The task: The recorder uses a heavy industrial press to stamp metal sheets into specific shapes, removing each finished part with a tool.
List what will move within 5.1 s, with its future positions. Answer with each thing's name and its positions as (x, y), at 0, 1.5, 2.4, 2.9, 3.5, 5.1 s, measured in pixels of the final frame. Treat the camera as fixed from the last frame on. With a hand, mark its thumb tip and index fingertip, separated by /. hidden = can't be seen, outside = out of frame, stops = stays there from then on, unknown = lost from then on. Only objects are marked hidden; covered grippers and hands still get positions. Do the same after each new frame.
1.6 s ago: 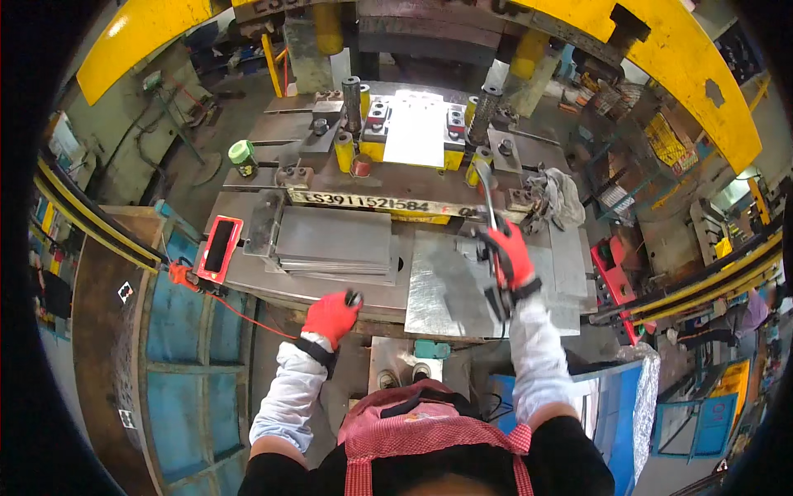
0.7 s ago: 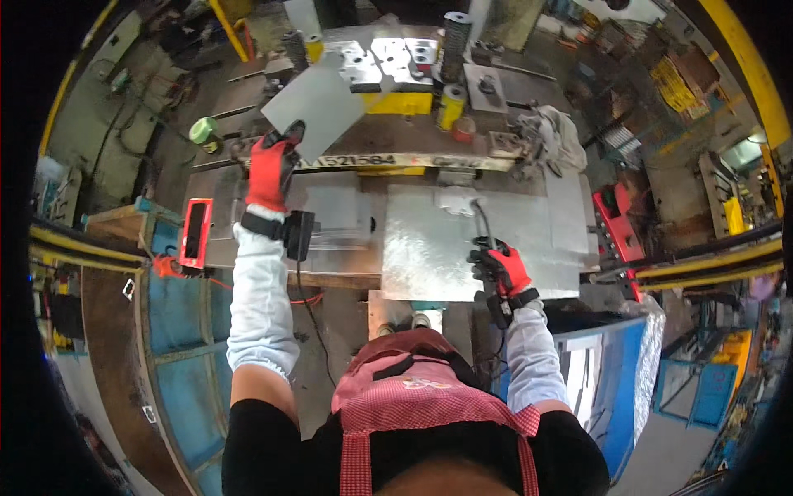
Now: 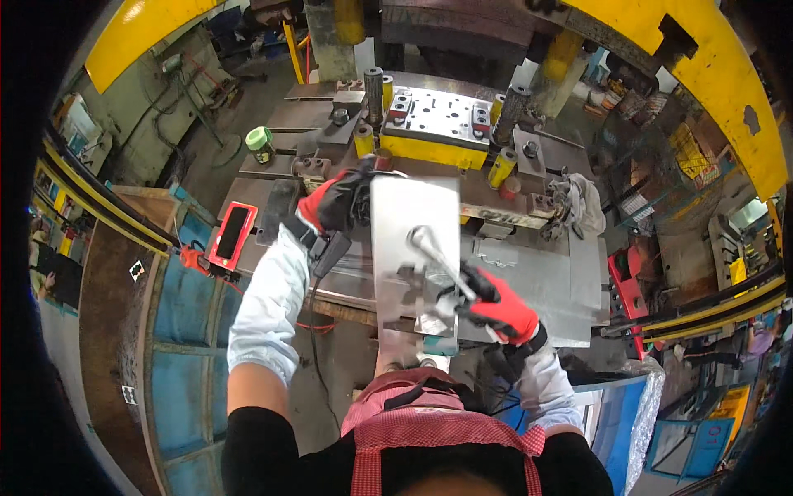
metal pickup tool with red handle: (451, 273) (470, 140) (545, 297) (547, 296) (544, 297) (473, 178)
rectangular metal sheet: (415, 267) (431, 141) (433, 143) (436, 143) (435, 143) (399, 186)
left hand: (363, 167)/(398, 182) (435, 192)/(445, 185) (423, 176)/(442, 176) (425, 174)/(445, 175) (430, 180)/(443, 175) (393, 245)/(392, 232)
right hand: (470, 310)/(463, 269) (471, 164)/(469, 160) (538, 297)/(533, 294) (538, 296)/(533, 295) (537, 295)/(531, 296) (487, 177)/(472, 164)

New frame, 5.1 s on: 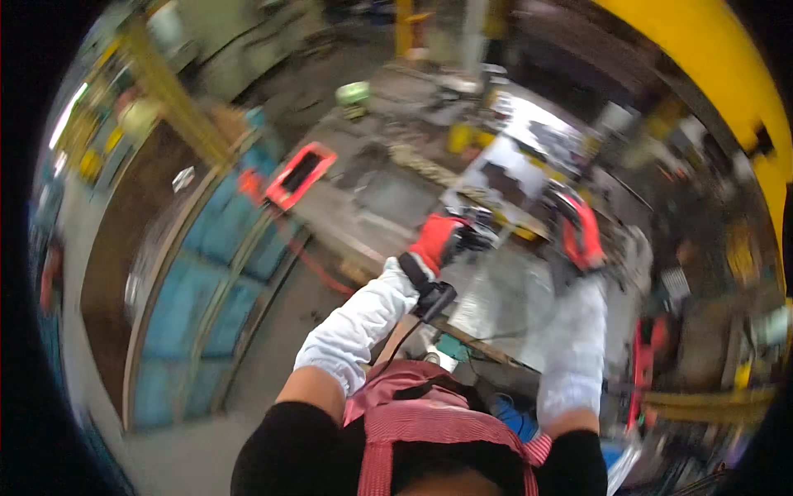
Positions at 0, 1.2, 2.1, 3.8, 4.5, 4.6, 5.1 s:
metal pickup tool with red handle: (560, 205) (555, 304) (495, 284) (575, 309) (576, 346) stops
rectangular metal sheet: (399, 202) (399, 202) (421, 222) (530, 155) stops
left hand: (468, 237)/(471, 226) (271, 262)/(277, 256) (419, 267)/(417, 251) (507, 179)/(520, 191) stops
right hand: (572, 208)/(563, 192) (552, 317)/(551, 308) (501, 313)/(497, 294) (559, 320)/(567, 305) (569, 342)/(570, 337) stops

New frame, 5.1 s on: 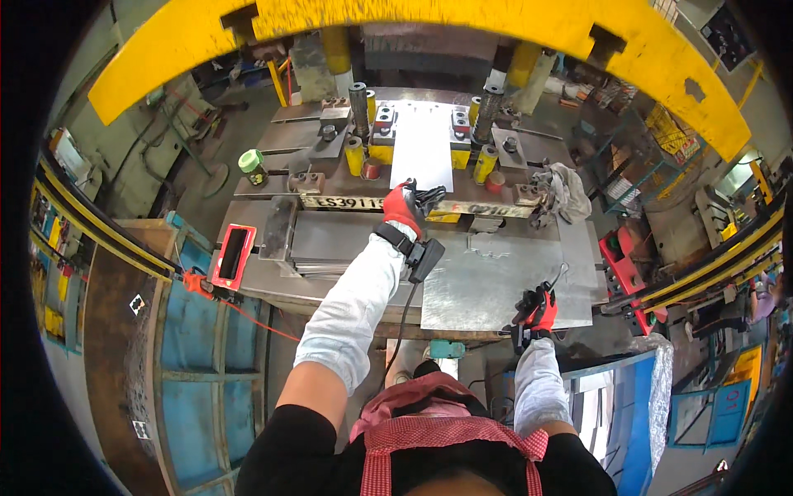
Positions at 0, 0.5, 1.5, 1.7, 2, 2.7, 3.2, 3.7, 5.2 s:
metal pickup tool with red handle: (551, 286) (549, 284) (459, 142) (467, 130) (531, 238) (524, 280) (538, 295) (539, 294) (547, 309)
rectangular metal sheet: (423, 148) (421, 178) (420, 151) (433, 153) (425, 148) (422, 133) stops
small stamped metal part: hidden hidden hidden (438, 110) (499, 196) (487, 244) stops
left hand: (411, 179)/(425, 179) (409, 186)/(422, 185) (409, 181)/(420, 186) (419, 179)/(429, 183) (407, 173)/(416, 172) (365, 217)/(370, 207) (341, 312)/(336, 290) stops
right hand: (543, 288)/(542, 284) (539, 287)/(540, 281) (461, 171)/(454, 159) (460, 141)/(456, 138) (530, 256)/(522, 243) (529, 288)/(526, 277) (530, 302)/(528, 294) (533, 302)/(526, 296) (545, 314)/(529, 316)

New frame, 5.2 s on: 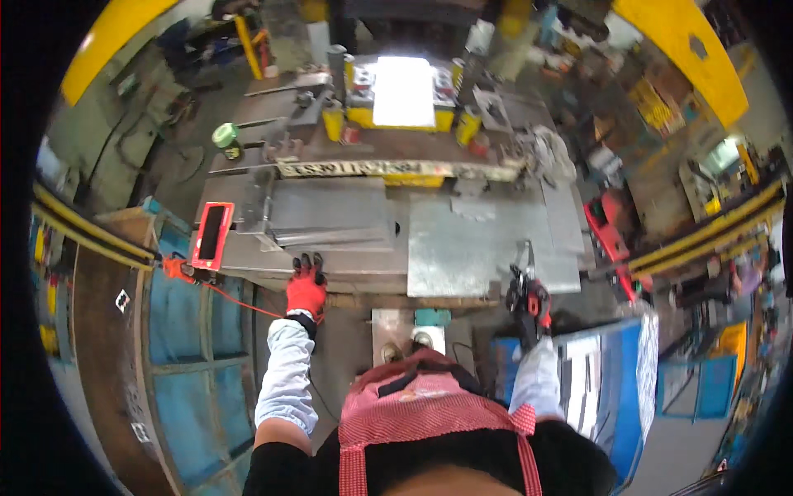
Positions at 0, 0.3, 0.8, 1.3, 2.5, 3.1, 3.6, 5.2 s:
metal pickup tool with red handle: (532, 270) (484, 178) (440, 96) (491, 233) (429, 114) (487, 148) (531, 248) (534, 246)
rectangular metal sheet: (404, 93) (404, 93) (394, 96) (367, 108) (400, 117) stops
left hand: (322, 283)/(315, 266) (328, 289)/(315, 273) (377, 133)/(392, 130) (318, 152)/(318, 151) (377, 160)/(389, 150) (373, 151)/(393, 150) (379, 143)/(398, 145) (391, 143)/(402, 145)
right hand: (530, 276)/(514, 278) (481, 207)/(479, 195) (441, 118)/(437, 119) (493, 254)/(488, 246) (435, 131)/(426, 129) (469, 167)/(469, 154) (520, 256)/(524, 247) (521, 256)/(524, 250)

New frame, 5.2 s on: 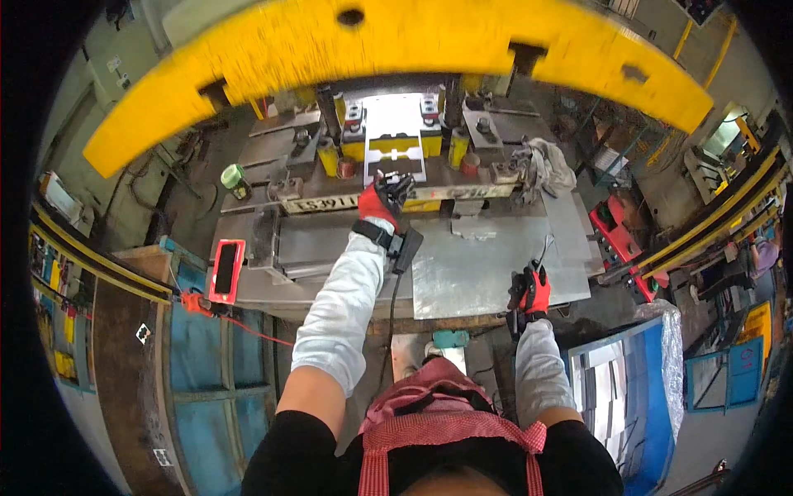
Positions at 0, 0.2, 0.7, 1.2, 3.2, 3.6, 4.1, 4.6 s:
metal pickup tool with red handle: (541, 259) (541, 262) (462, 154) (473, 207) (452, 258) (437, 199) (447, 195) (527, 261)
rectangular metal sheet: (394, 139) (395, 140) (395, 144) (326, 285) hidden hidden hidden hidden
rectangular metal sheet: (325, 241) (325, 241) (325, 241) (325, 241) (372, 202) (391, 144) stops
left hand: (389, 172)/(400, 172) (376, 170)/(392, 170) (381, 186)/(397, 183) (295, 337)/(299, 326) (357, 233)/(362, 219) (360, 159)/(369, 158) (377, 176)/(387, 178) (377, 172)/(387, 173)
right hand: (529, 271)/(532, 264) (529, 269)/(531, 264) (463, 182)/(461, 169) (482, 230)/(473, 214) (468, 294)/(456, 276) (451, 230)/(443, 227) (459, 224)/(455, 225) (520, 269)/(514, 278)

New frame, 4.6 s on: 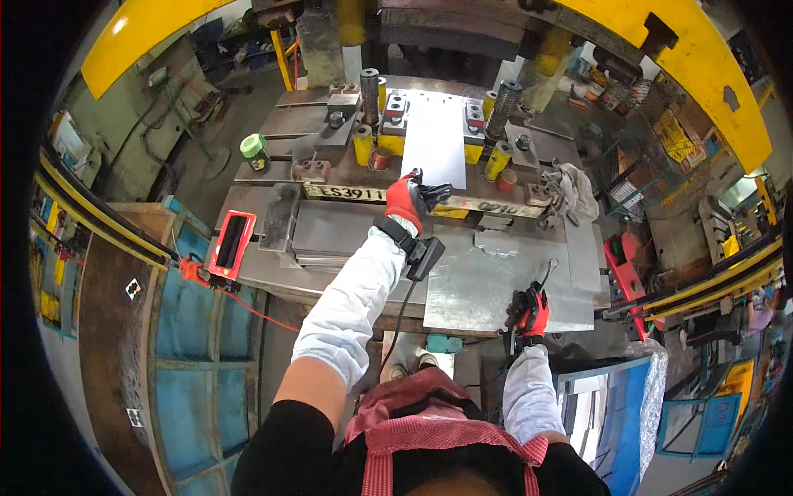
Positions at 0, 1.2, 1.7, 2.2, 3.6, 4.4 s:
metal pickup tool with red handle: (543, 284) (540, 285) (542, 285) (539, 251) (528, 278) (514, 264)
rectangular metal sheet: (434, 141) (428, 164) (435, 137) (435, 139) (433, 127) (435, 121)
left hand: (415, 169)/(424, 172) (411, 169)/(427, 172) (412, 165)/(424, 165) (415, 165)/(430, 169) (415, 145)/(428, 148) (334, 296)/(342, 290)
right hand: (535, 290)/(528, 299) (531, 292)/(529, 292) (528, 291)/(526, 287) (522, 267)/(530, 248) (520, 294)/(517, 282) (506, 275)/(503, 267)

